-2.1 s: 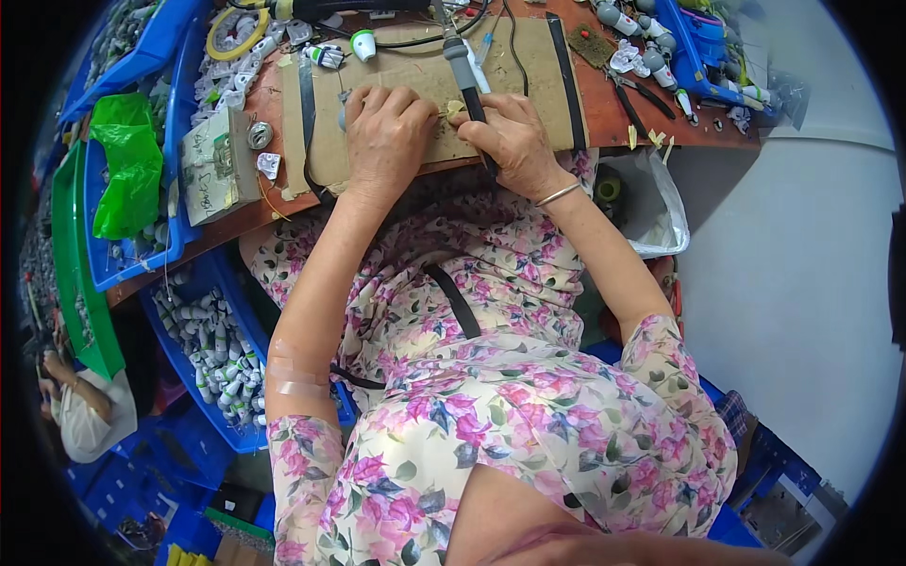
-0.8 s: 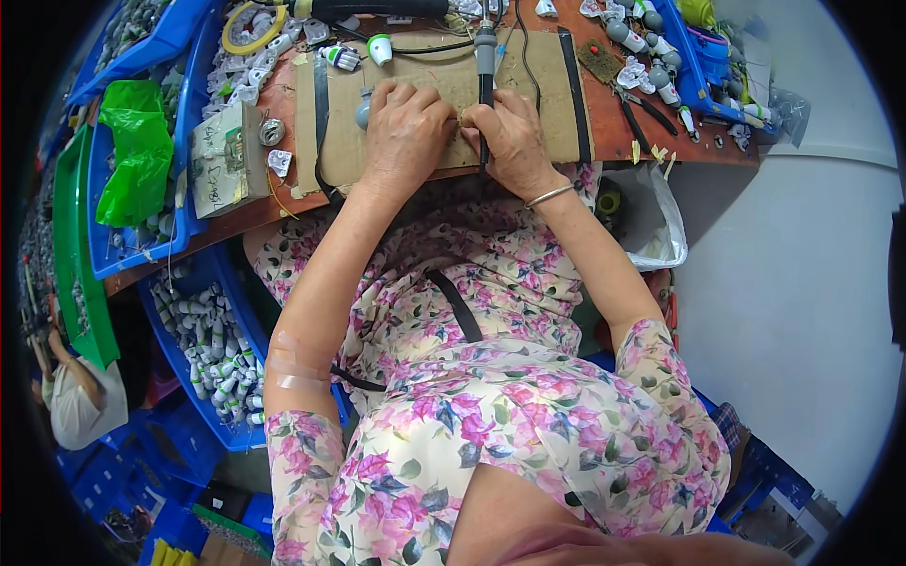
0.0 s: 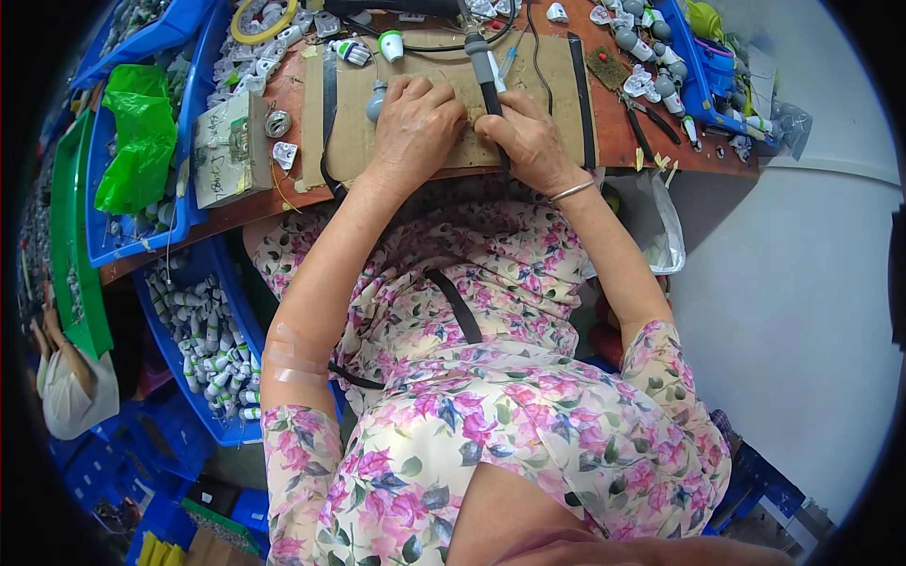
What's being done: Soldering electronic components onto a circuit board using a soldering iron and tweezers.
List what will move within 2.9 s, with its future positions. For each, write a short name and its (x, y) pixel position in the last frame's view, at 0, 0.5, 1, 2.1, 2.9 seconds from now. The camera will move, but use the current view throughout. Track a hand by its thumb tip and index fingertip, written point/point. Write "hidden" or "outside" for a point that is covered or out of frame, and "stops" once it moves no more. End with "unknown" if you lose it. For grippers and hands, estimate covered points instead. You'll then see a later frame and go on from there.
soldering iron with grey and black handle: (484, 76) (507, 61) (491, 65) (487, 68) (581, 158)
right hand: (489, 132)/(483, 128) (496, 113)/(492, 109) (477, 119)/(478, 113) (478, 124)/(482, 117) (628, 183)/(599, 163)

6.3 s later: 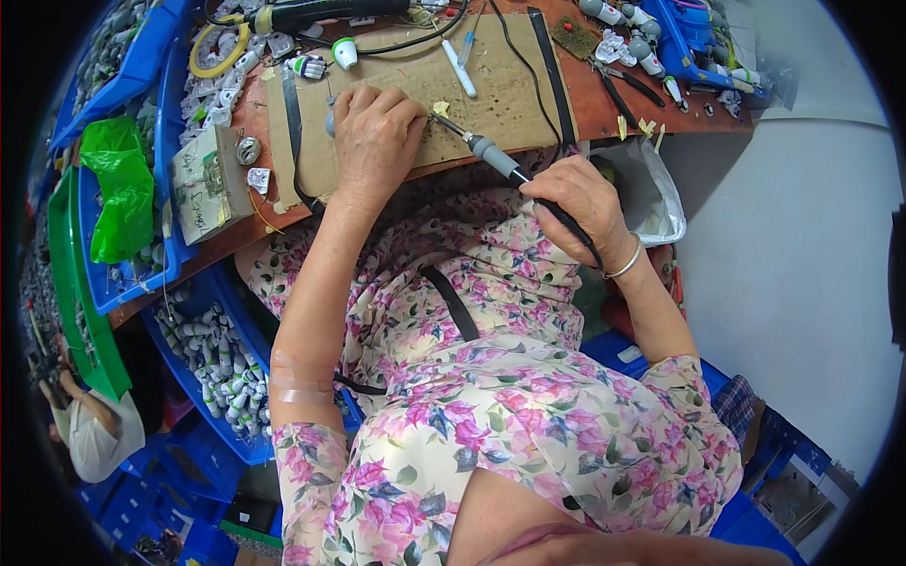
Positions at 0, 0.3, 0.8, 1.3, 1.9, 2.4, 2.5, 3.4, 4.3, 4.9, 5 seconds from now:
soldering iron with grey and black handle: (510, 170) (511, 170) (508, 167) (515, 170) (519, 159) (526, 160) (519, 156) (517, 153) (532, 130) hidden hidden
right hand: (541, 205)/(529, 188) (543, 205)/(530, 187) (542, 204)/(529, 186) (546, 206)/(534, 188) (554, 194)/(544, 171) (560, 194)/(548, 169) (555, 186)/(544, 164) (555, 181)/(542, 164) (559, 177)/(552, 147) (562, 75)/(560, 53) (553, 71)/(553, 52)

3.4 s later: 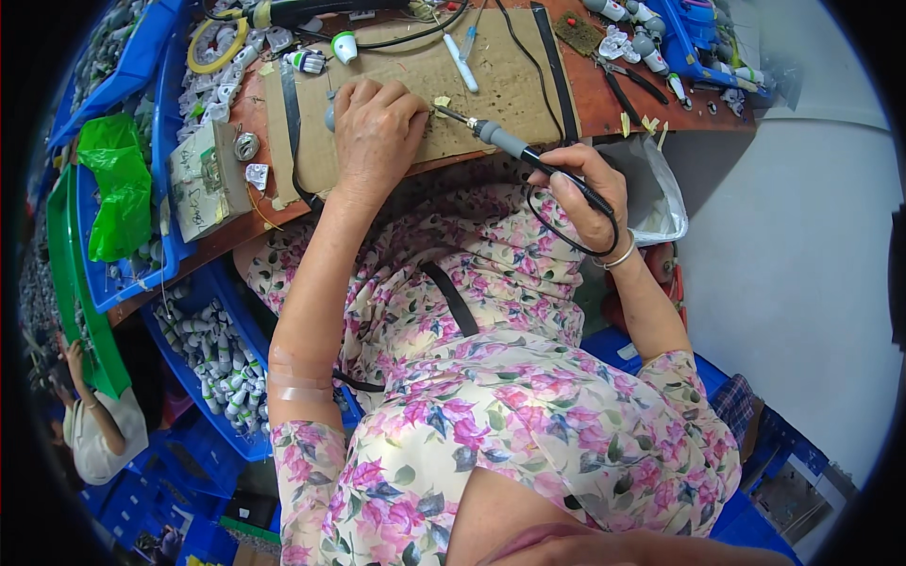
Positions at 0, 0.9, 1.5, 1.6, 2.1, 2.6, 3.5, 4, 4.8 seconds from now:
soldering iron with grey and black handle: (518, 149) (535, 125) hidden hidden hidden (527, 36) (536, 101) (524, 155) (520, 155)
right hand: (556, 177)/(543, 159) (560, 173)/(553, 142) (563, 70)/(562, 48) (554, 65)/(555, 46) (562, 72)/(561, 51) (514, 79)/(518, 58) (538, 132)/(538, 114) (542, 186)/(532, 169) (540, 182)/(528, 168)

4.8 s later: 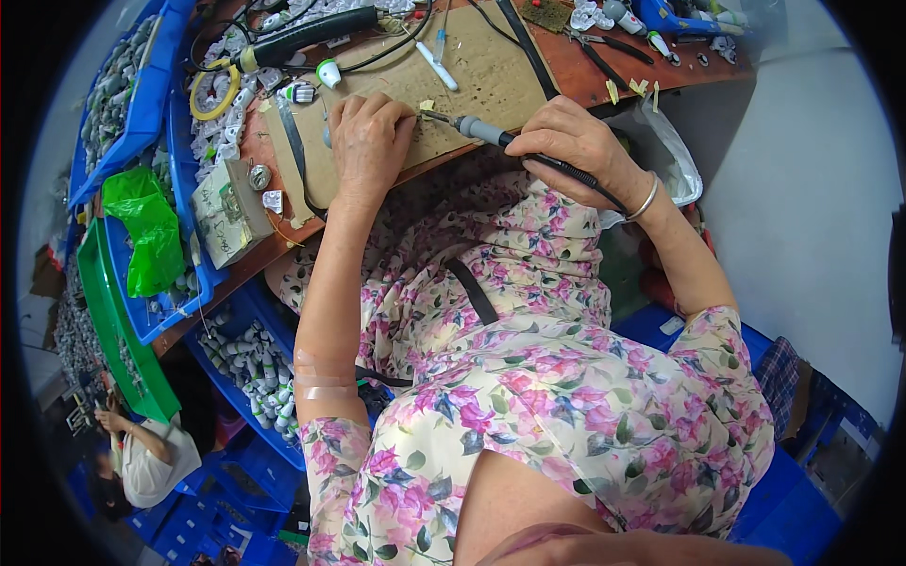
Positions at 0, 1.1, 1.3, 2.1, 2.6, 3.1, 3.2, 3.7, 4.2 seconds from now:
soldering iron with grey and black handle: (497, 137) outside outside outside stops
left hand: (409, 119)/(405, 117) (409, 121)/(405, 119) (408, 124)/(405, 120) (403, 123)/(398, 119) (399, 123)/(395, 117) (393, 127)/(385, 122) (394, 125)/(386, 121) (396, 120)/(390, 119) (398, 118)/(393, 116)
right hand: (532, 161)/(515, 149) outside outside (435, 97)/(432, 91) (467, 147)/(449, 137) (543, 532)/outside (517, 492)/(475, 532) (519, 112)/(512, 102) (602, 75)/(616, 36)

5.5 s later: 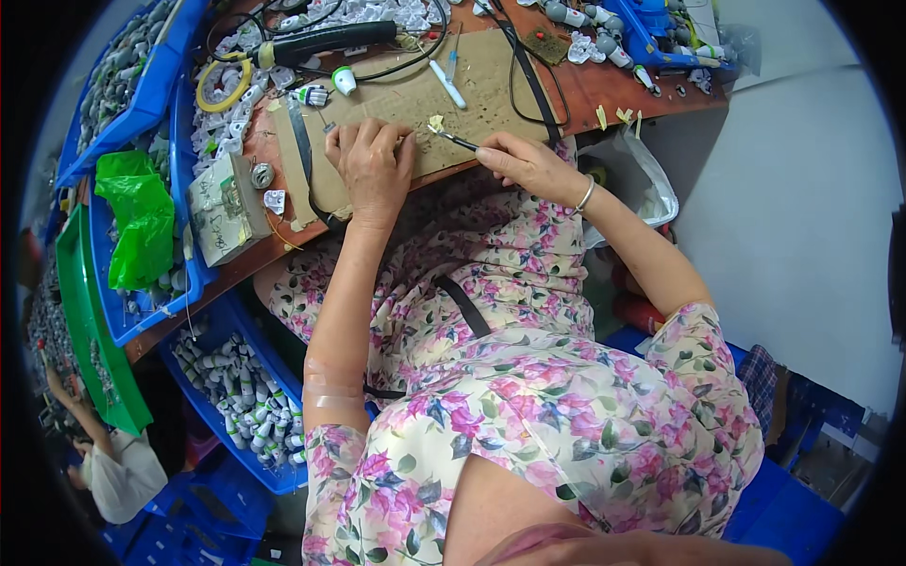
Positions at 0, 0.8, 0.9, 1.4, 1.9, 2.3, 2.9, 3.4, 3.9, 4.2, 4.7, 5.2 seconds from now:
black-handled cutting pliers: (474, 147) (469, 139) (469, 139) (468, 138) (469, 135) (468, 137) (659, 133) (549, 148) (478, 132) (472, 128) stops
right hand: (481, 153)/(481, 161) (477, 138)/(484, 152) (478, 137)/(484, 152) (480, 137)/(485, 152) (479, 133)/(485, 147) (479, 136)/(486, 150) (634, 149)/(653, 114) (553, 162)/(532, 156) (477, 151)/(481, 147) (472, 151)/(487, 145) stops

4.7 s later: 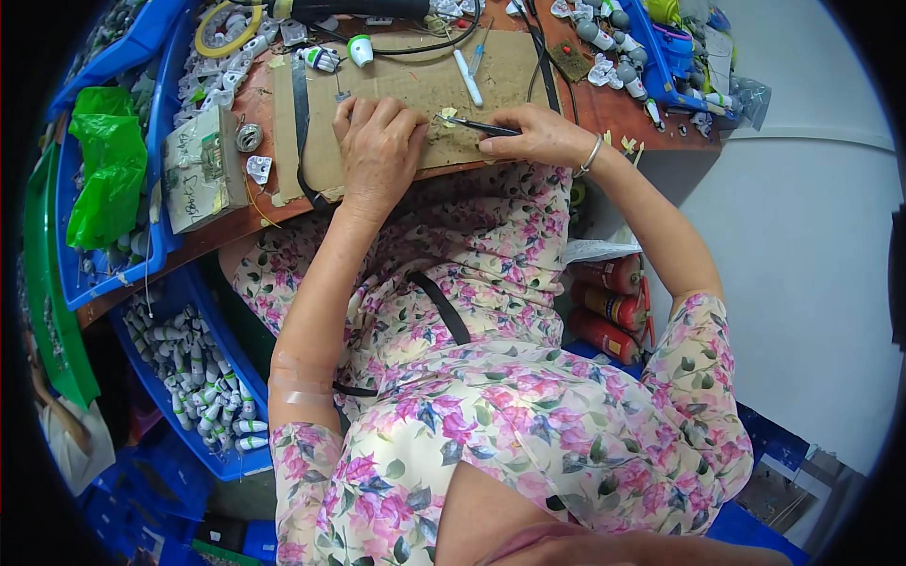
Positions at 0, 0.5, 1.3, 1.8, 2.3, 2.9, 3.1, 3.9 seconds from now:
black-handled cutting pliers: (484, 127) (485, 125) (583, 89) (595, 99) stops
left hand: (420, 126)/(420, 123) (422, 124)/(419, 122) (419, 127)/(416, 124) (404, 124)/(398, 123) (448, 102)/(434, 104) (440, 99)/(430, 102) (438, 99)/(430, 102) (445, 93)/(434, 99)
right hand: (478, 147)/(492, 145) (477, 145)/(494, 142) (573, 100)/(592, 87) (438, 104)/(434, 92) (449, 88)/(459, 88) (448, 87)/(458, 84) (443, 88)/(453, 84) (451, 82)/(457, 78)

